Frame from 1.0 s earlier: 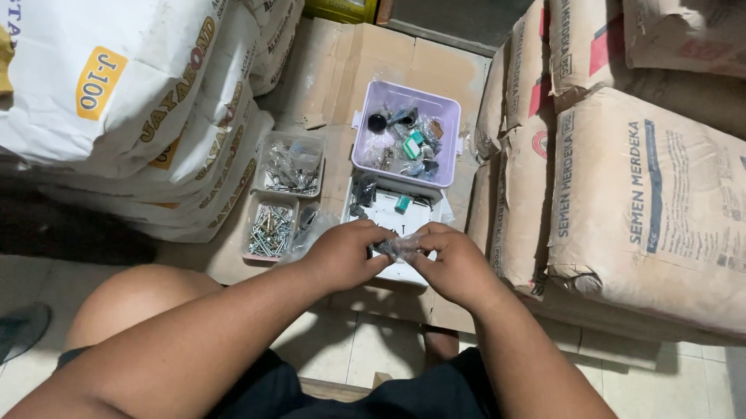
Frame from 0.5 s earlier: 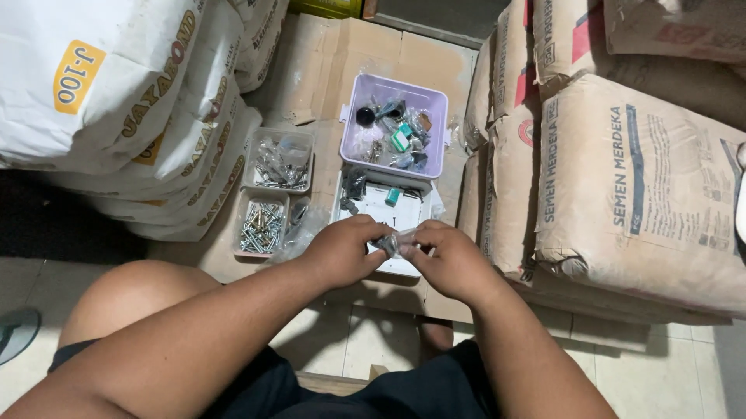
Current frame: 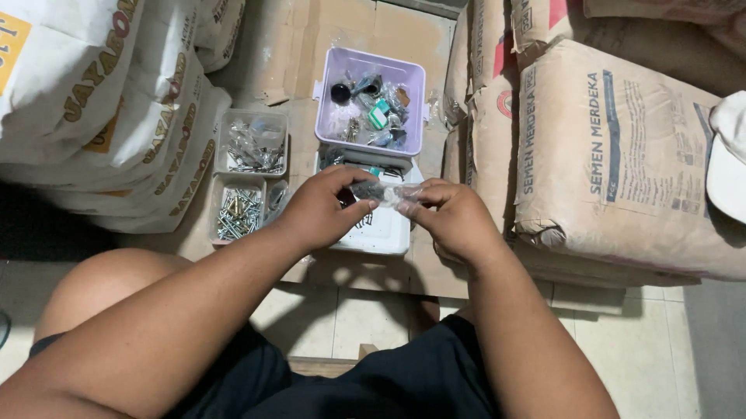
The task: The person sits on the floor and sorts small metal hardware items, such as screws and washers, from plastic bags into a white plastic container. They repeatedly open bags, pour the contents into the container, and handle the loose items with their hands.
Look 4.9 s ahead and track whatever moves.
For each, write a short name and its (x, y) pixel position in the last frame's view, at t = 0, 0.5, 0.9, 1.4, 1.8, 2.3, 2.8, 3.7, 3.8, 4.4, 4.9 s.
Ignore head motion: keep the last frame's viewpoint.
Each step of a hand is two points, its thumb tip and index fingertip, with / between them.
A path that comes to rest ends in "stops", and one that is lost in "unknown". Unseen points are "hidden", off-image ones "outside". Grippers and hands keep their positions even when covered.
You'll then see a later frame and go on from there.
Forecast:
small clear plastic bag of dark screws: (381, 194) (385, 189) (387, 186) (384, 184) (384, 189) (385, 189) (380, 194) (376, 193) (375, 190) (378, 206) (383, 218)
left hand: (368, 200)/(372, 177) (376, 200)/(374, 175) (377, 199)/(377, 179) (374, 192)/(377, 173) (375, 198)/(378, 178) (371, 205)/(374, 179) (369, 211)/(371, 187) (362, 207)/(363, 184) (362, 205)/(363, 183) (372, 222)/(374, 195) (373, 228)/(374, 210)
right hand: (397, 206)/(397, 197) (396, 204)/(396, 190) (398, 194)/(397, 188) (389, 190)/(395, 191) (397, 187)/(399, 191) (410, 183)/(410, 181) (411, 186)/(409, 177) (416, 174)/(415, 171) (415, 175)/(414, 171) (409, 197)/(411, 186) (410, 226)/(403, 229)

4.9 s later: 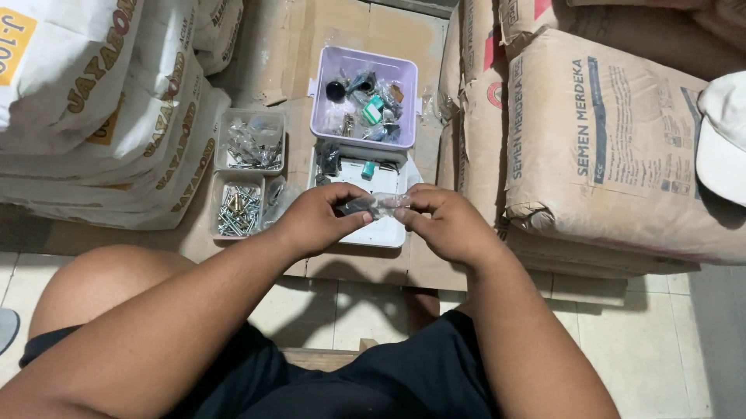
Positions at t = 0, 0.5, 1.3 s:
right hand: (401, 211)/(394, 214) (404, 228)/(389, 231) (399, 222)/(391, 229)

